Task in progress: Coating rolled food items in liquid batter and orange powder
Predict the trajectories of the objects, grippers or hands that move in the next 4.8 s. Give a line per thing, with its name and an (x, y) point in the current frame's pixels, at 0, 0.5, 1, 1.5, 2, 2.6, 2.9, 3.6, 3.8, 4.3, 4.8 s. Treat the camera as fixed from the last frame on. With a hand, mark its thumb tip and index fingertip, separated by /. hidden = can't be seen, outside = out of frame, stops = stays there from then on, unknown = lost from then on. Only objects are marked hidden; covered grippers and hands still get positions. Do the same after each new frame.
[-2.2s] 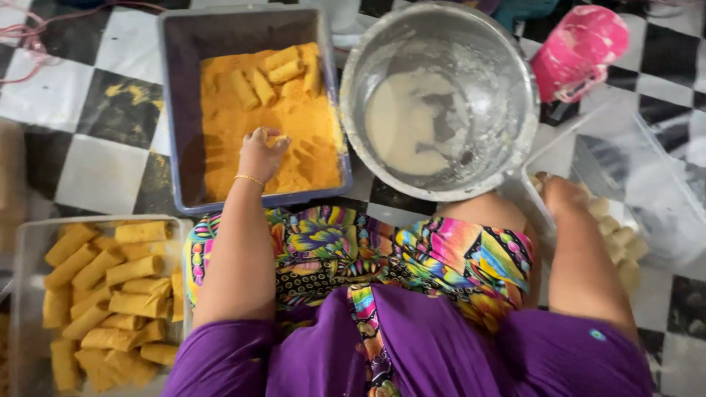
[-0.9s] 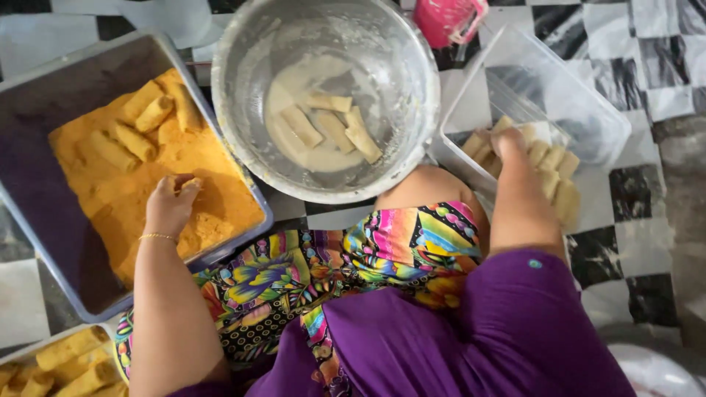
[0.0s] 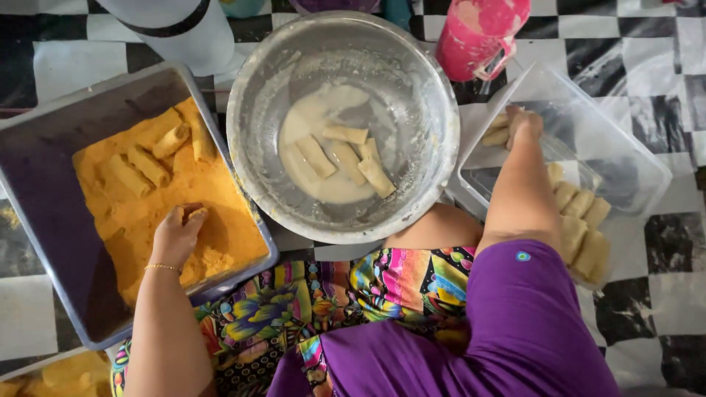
rolled pastry: (316, 157) (316, 157) (316, 157) (282, 172) (282, 160) (202, 209) (222, 202) (188, 212) (223, 218) (129, 181) (129, 181)
rolled pastry: (343, 133) (343, 133) (343, 133) (343, 133) (342, 132) (341, 131) (341, 130) (302, 163) (303, 169) (306, 118) (242, 222)
left hand: (208, 216)/(203, 213) (183, 213)/(191, 215) (193, 222)/(175, 222) (197, 209)/(192, 199) (229, 232)/(219, 217) (214, 214)/(209, 211) (247, 217)/(226, 202) (203, 213)/(206, 203) (241, 232)/(232, 214) (216, 218)/(204, 228) (226, 207)/(231, 209)
right hand: (505, 136)/(509, 121) (534, 119)/(543, 114) (353, 124)/(354, 113) (292, 186)/(295, 163) (281, 137)/(281, 140) (269, 150)/(259, 148) (337, 138)/(345, 126) (305, 177)/(300, 158) (299, 186)/(295, 166) (287, 152)/(293, 106) (252, 167)/(237, 168)

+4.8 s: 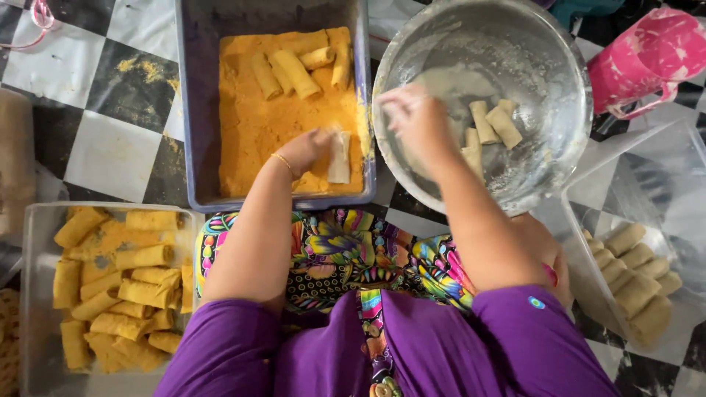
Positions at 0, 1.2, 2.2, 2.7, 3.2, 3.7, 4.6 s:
rolled pastry: (340, 157) (337, 133) (323, 75) stops
rolled pastry: hidden (446, 96) (457, 106) (353, 152) (325, 120) (325, 133) (240, 121)
rolled pastry: (460, 157) (460, 157) (460, 157) (460, 157) (439, 156) (446, 126) (333, 156)
left hand: (337, 137)/(332, 142) (335, 159)/(327, 145) (343, 177)/(325, 147) (322, 130)/(324, 143) (328, 138)/(310, 123) (334, 146)/(327, 137) (331, 147)/(325, 138)
right hand: (392, 106)/(379, 101) (433, 107)/(456, 78) (472, 80)/(437, 83) (359, 139)/(354, 131) (441, 152)/(446, 145) (440, 119)/(440, 119) (385, 122)/(380, 112)

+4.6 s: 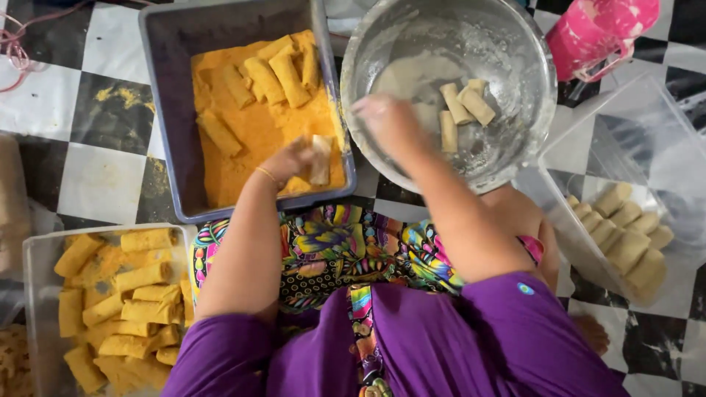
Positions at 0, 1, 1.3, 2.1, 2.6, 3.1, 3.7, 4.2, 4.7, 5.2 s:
rolled pastry: (321, 159) (337, 161) (243, 106) (232, 106) stops
rolled pastry: (449, 131) (393, 149) (424, 114) (439, 88) (325, 149) (328, 166) (250, 110) (253, 115) stops
rolled pastry: (455, 103) (455, 103) (455, 103) (455, 103) (455, 103) (428, 105) (408, 127) (438, 111) (334, 169) (262, 100)
rolled pastry: (477, 106) (477, 106) (477, 106) (477, 106) (477, 106) (477, 106) (477, 106) (439, 123) (417, 133) (402, 140)
left hand: (318, 150)/(313, 142) (328, 176)/(334, 151) (272, 118)/(240, 110) (320, 173)/(314, 170) (338, 167)/(322, 149) (313, 132)/(318, 132) (282, 119)/(238, 109) (335, 177)/(313, 163) (350, 170)/(345, 163) (333, 136)/(322, 141)
right hand: (363, 121)/(358, 111) (400, 141)/(392, 137) (426, 96)/(410, 106) (419, 106)/(446, 69) (404, 101)/(407, 96) (435, 110)/(443, 91) (401, 117)/(395, 108) (419, 94)/(420, 95) (412, 118)/(407, 102) (425, 135)/(425, 127)

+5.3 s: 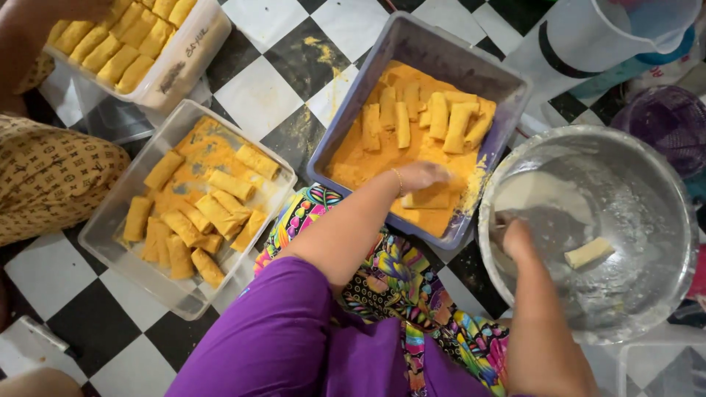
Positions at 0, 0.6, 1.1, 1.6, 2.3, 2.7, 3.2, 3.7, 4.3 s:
rolled pastry: (500, 226) (584, 186) (454, 183) (486, 184) (486, 184) (457, 185) (471, 118) stops
rolled pastry: (588, 253) (588, 253) (588, 253) (538, 215) (495, 218) (542, 203) (500, 196) (424, 170) (447, 188)
left hand: (452, 185)/(445, 178) (414, 178)/(400, 164) (420, 182)/(417, 178) (442, 154)/(437, 162) (404, 156)/(389, 158) (427, 205)/(428, 183) (402, 210)/(405, 199) (421, 178)/(409, 166) (438, 202)/(428, 188)
right hand: (500, 230)/(501, 218) (535, 195)/(583, 181) (539, 188)/(549, 185) (528, 229)/(543, 218) (489, 210)/(488, 205) (524, 190)/(523, 193) (483, 205)/(482, 183) (544, 206)/(549, 202) (552, 231)/(554, 227)

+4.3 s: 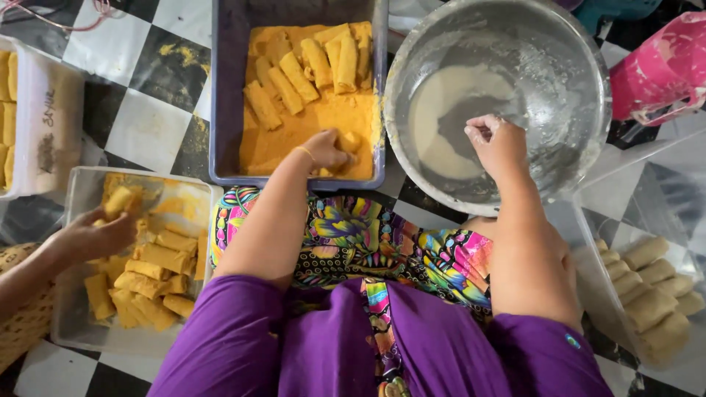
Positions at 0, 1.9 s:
left hand: (357, 160)/(345, 150) (323, 146)/(333, 129)
right hand: (469, 134)/(470, 129) (455, 134)/(456, 124)

